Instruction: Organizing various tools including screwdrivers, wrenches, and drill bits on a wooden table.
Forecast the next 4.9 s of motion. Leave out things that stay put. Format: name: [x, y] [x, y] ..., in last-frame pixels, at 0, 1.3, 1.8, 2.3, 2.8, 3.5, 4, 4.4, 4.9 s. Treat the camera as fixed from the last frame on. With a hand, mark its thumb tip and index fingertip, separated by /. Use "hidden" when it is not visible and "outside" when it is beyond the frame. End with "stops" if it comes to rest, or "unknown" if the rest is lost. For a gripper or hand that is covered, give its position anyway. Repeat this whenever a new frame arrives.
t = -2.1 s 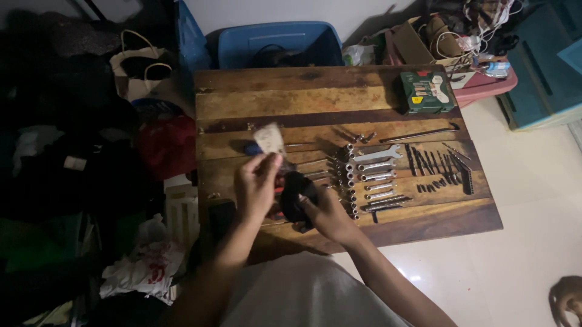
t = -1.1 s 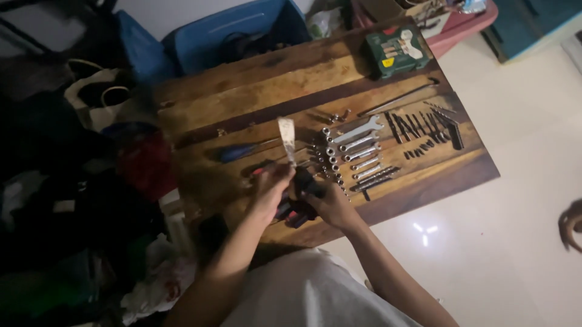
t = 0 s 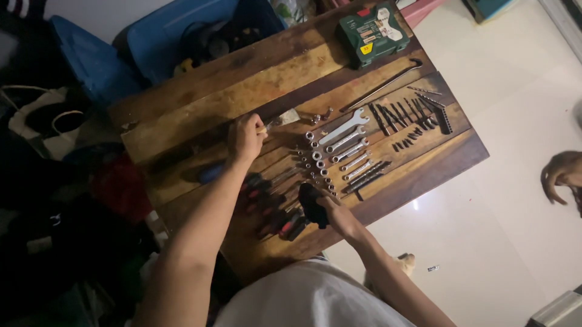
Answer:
black cloth: [313, 203] [304, 199] [265, 173] [253, 108] [268, 96] stops
left hand: [266, 133]/[260, 127] [282, 187]/[277, 177] [263, 176]/[255, 172] [253, 110]/[245, 108] [266, 133]/[261, 128] [323, 207]/[323, 205] [352, 184]/[350, 182] [356, 161]/[356, 161] [363, 104]/[360, 105]
right hand: [322, 198]/[317, 187] [308, 202]/[309, 192] [293, 189]/[289, 173] [306, 189]/[299, 178] [329, 203]/[323, 197] [368, 192]/[363, 185] [391, 169]/[384, 165] [400, 151]/[391, 146] [415, 100]/[408, 98]

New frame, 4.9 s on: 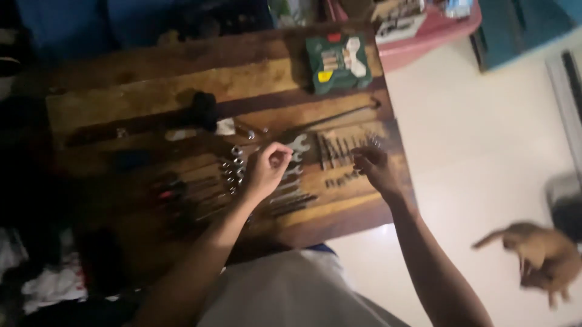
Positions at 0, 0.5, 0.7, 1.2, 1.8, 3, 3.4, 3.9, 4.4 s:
green drill bit case: [337, 63] [323, 71] [323, 73] [323, 72] [349, 126] [361, 205] [346, 155] [306, 109] [301, 105]
left hand: [290, 153]/[289, 152] [299, 97]/[284, 85] [302, 93]/[287, 88] [301, 92]/[291, 86] [321, 154]/[300, 134] [331, 202]/[326, 182] [319, 166]/[306, 151] [287, 123]/[274, 115] [285, 123]/[270, 114]
right hand: [356, 156]/[352, 152] [355, 86]/[357, 84] [352, 84]/[352, 82] [348, 86]/[351, 85] [380, 146]/[378, 138] [372, 239]/[374, 229] [372, 178]/[377, 168] [335, 119]/[340, 113] [328, 117]/[331, 111]

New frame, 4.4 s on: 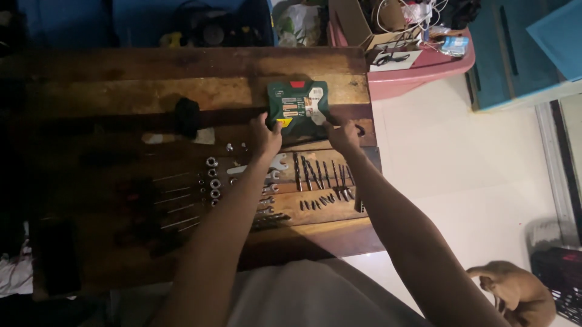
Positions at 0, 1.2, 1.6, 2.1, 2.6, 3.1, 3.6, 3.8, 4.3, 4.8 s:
green drill bit case: [298, 107] [311, 97] stops
black bit holder strip: [359, 201] [359, 201] [384, 184] [361, 208] [341, 212] [336, 213] stops
left hand: [281, 123]/[266, 112] [349, 192]/[352, 187] [331, 188]/[334, 184] [311, 196]/[313, 192] [315, 190]/[317, 180] [317, 196]/[316, 188] [318, 196]/[315, 194] [323, 202]/[321, 201] [322, 199]/[320, 197] [321, 196]/[319, 193]
right hand: [324, 123]/[328, 117] [375, 201]/[380, 199] [373, 196]/[378, 192] [361, 214]/[366, 211] [345, 217]/[350, 211] [340, 217]/[347, 210] [340, 217]/[346, 208] stops

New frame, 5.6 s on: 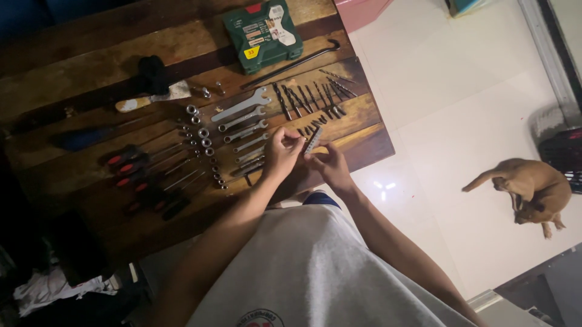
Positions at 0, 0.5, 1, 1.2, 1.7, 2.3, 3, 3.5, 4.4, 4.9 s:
black bit holder strip: [313, 140] [314, 139] [315, 142] [318, 147] [313, 147] [319, 147] [319, 147] [320, 147] stops
left hand: [303, 137]/[295, 138] [303, 135]/[297, 136] [305, 139]/[299, 140] [305, 142]/[299, 142] [300, 146]/[295, 143] [304, 149]/[300, 146] [308, 149]/[306, 145] [308, 149]/[309, 147] [309, 153]/[308, 151] [308, 153]/[307, 153]
right hand: [308, 156]/[311, 145] [304, 154]/[311, 138] [305, 155]/[323, 127] [322, 152]/[327, 138] [326, 147]/[328, 140] [331, 153]/[332, 146] [329, 154]/[329, 144] [327, 153]/[331, 145] stops

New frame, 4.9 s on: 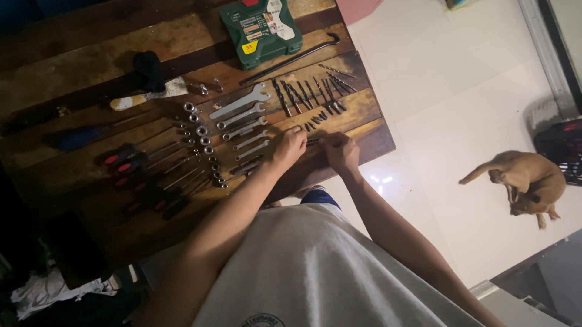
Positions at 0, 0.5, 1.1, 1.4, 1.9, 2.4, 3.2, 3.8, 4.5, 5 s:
left hand: [303, 143]/[302, 143] [304, 143]/[301, 141] [297, 127]/[302, 120] [295, 125]/[295, 128] [298, 132]/[296, 129] [301, 138]/[300, 135] [303, 144]/[303, 142] [307, 143]/[307, 141] stops

